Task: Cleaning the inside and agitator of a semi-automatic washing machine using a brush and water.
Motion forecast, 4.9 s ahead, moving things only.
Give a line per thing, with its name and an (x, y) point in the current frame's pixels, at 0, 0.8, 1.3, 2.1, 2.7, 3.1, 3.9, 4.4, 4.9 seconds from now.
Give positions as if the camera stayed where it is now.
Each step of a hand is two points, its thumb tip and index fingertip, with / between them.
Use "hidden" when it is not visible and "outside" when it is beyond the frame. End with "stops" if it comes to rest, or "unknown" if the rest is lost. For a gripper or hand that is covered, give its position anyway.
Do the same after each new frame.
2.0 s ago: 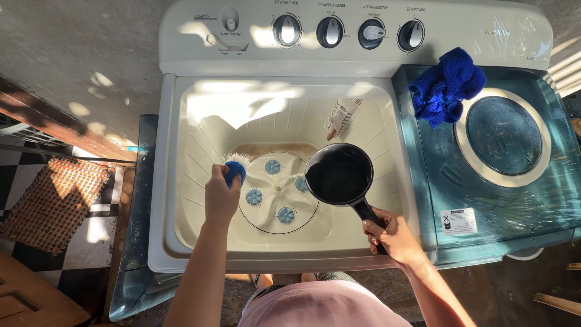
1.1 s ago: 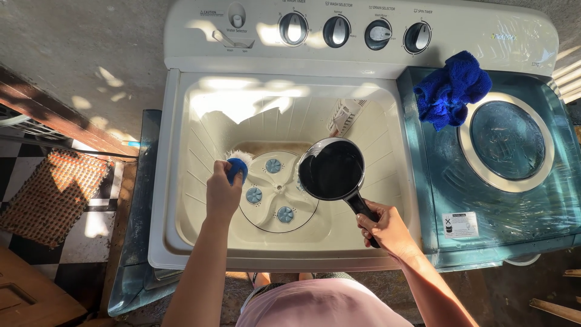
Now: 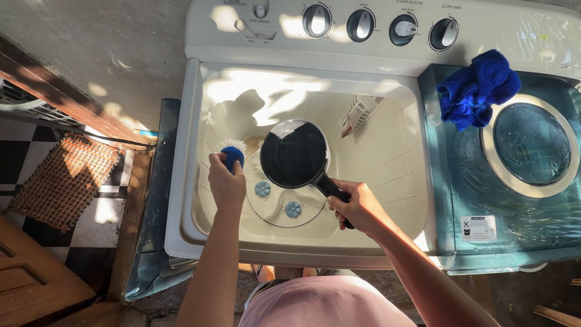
blue scrub brush with white bristles: (232, 156) (234, 156) (234, 157) (237, 158) (238, 158) (239, 158) (245, 161) stops
black plastic water dipper: (295, 154) (346, 185) (328, 124) (357, 183) (354, 179) (333, 155) (347, 156) (306, 200) (359, 141)
left hand: (237, 160)/(225, 157) (239, 160)/(227, 156) (238, 160)/(227, 157) (240, 160)/(229, 158) (242, 160)/(231, 157) (243, 160)/(232, 157) (247, 163)/(238, 160) stops
right hand: (329, 200)/(323, 181) (366, 207)/(359, 204) (345, 155)/(338, 148) (372, 187)/(370, 190) (375, 192)/(375, 194) (357, 191)/(358, 175) (378, 198)/(373, 173) (370, 226)/(345, 203) (380, 195)/(376, 177)

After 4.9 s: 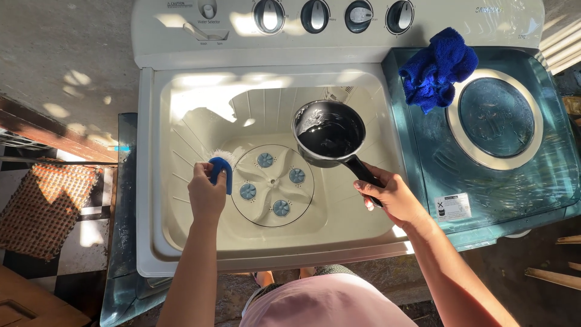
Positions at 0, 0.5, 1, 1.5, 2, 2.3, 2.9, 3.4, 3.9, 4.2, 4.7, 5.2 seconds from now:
blue scrub brush with white bristles: (220, 170) (221, 170) (221, 169) (222, 169) (221, 170) (218, 169) (211, 168) (212, 168) (209, 162) (204, 140) (203, 125) (213, 124)
black plastic water dipper: (330, 134) (343, 151) (341, 130) (356, 122) (341, 156) (330, 164) (324, 119) (324, 170) (322, 179) (323, 175) (324, 163) (299, 164)
left hand: (223, 170)/(213, 168) (225, 170)/(215, 168) (224, 170)/(214, 168) (225, 170)/(214, 168) (223, 172)/(213, 168) (221, 167)/(210, 169) (215, 170)/(205, 167) (212, 167)/(205, 167) (211, 162)/(202, 162) (207, 144)/(197, 139) (206, 130)/(199, 126) (221, 133)/(222, 115)
right hand: (355, 186)/(351, 168) (372, 186)/(369, 187) (381, 176)/(363, 168) (392, 174)/(373, 164) (356, 201)/(356, 183) (342, 202)/(342, 184) (342, 183)/(341, 152) (352, 201)/(343, 178) (352, 207)/(342, 187) (356, 207)/(348, 188) (359, 191)/(350, 176) (332, 183)/(325, 174)

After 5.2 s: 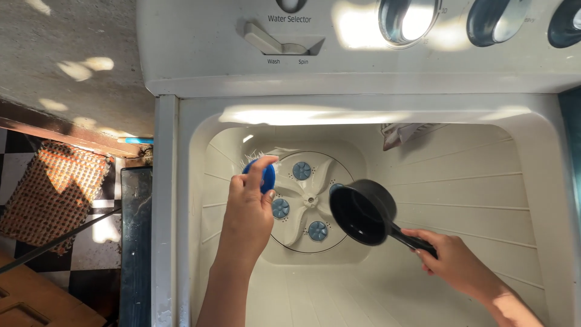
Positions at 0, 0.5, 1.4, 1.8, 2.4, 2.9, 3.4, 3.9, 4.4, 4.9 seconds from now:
blue scrub brush with white bristles: (260, 174) (268, 188) (238, 203) (243, 203) (247, 185) (274, 181) (418, 281) outside outside outside
black plastic water dipper: (363, 212) (299, 230) (272, 228) (273, 220) (276, 229) (297, 248) outside outside outside outside
left hand: (272, 190)/(273, 160) (311, 225)/(294, 198) (263, 218)/(254, 224) (271, 223)/(256, 220) (271, 200)/(261, 208) (288, 202)/(283, 206) outside/(403, 311) outside outside outside
right hand: (416, 254)/(401, 233) (312, 215)/(304, 209) (301, 180)/(298, 181) (299, 184)/(296, 183) (303, 171)/(298, 173) (375, 227)/(367, 220) outside unknown

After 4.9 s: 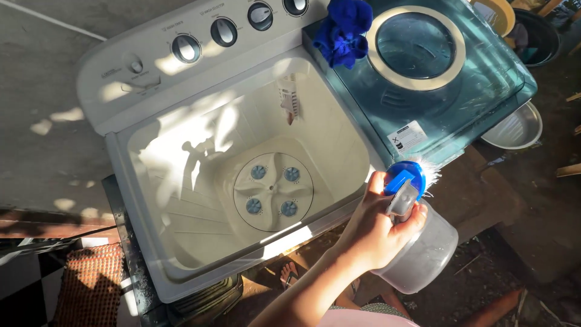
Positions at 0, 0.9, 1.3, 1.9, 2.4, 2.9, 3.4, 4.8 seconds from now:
blue scrub brush with white bristles: (408, 179) (159, 149) (228, 174) (358, 114) outside outside (542, 6) (460, 56)
black plastic water dipper: (416, 247) (208, 166) (241, 202) (373, 119) outside outside outside (479, 37)
left hand: (421, 214)/(410, 211) (188, 160)/(193, 152) (244, 198)/(232, 179) (412, 169)/(390, 121) outside outside (545, 7)/outside (463, 56)/(452, 56)
right hand: (546, 291)/(538, 294) (363, 155)/(363, 158) (292, 192)/(289, 199) (518, 205)/(472, 193) outside outside outside (487, 50)/(486, 51)

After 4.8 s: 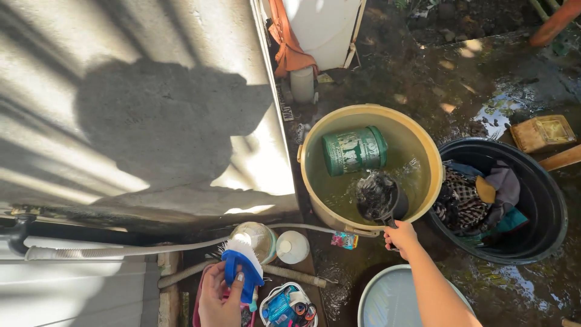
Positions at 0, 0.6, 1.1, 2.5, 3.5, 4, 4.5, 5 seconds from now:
blue scrub brush with white bristles: (242, 269) outside hidden outside outside outside outside outside
black plastic water dipper: (380, 197) (368, 201) hidden outside outside outside outside outside
left hand: (241, 275)/(229, 264) outside/(38, 314) unknown
right hand: (384, 228)/(385, 228) (403, 276)/(401, 249) unknown

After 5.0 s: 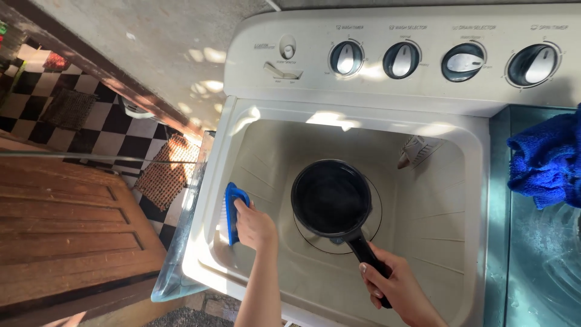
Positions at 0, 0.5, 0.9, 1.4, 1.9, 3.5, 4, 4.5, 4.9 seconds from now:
blue scrub brush with white bristles: (233, 213) (245, 152) (248, 157) (256, 139) (259, 140) (258, 132) (256, 134) (259, 138) (260, 154)
black plastic water dipper: (331, 199) (339, 201) (336, 199) (317, 169) (322, 176) (337, 171) stops
left hand: (250, 203)/(247, 208) (264, 144)/(257, 145) (268, 149)/(261, 151) (277, 133)/(273, 136) (280, 130)/(274, 134) (284, 119)/(283, 117) (281, 119)/(279, 118) (275, 121)/(272, 128) (275, 142)/(270, 145)
right hand: (359, 263)/(355, 241) (363, 266)/(362, 239) (359, 263)/(360, 239) (340, 226)/(338, 205) (342, 226)/(343, 207) (375, 229)/(369, 209) unknown

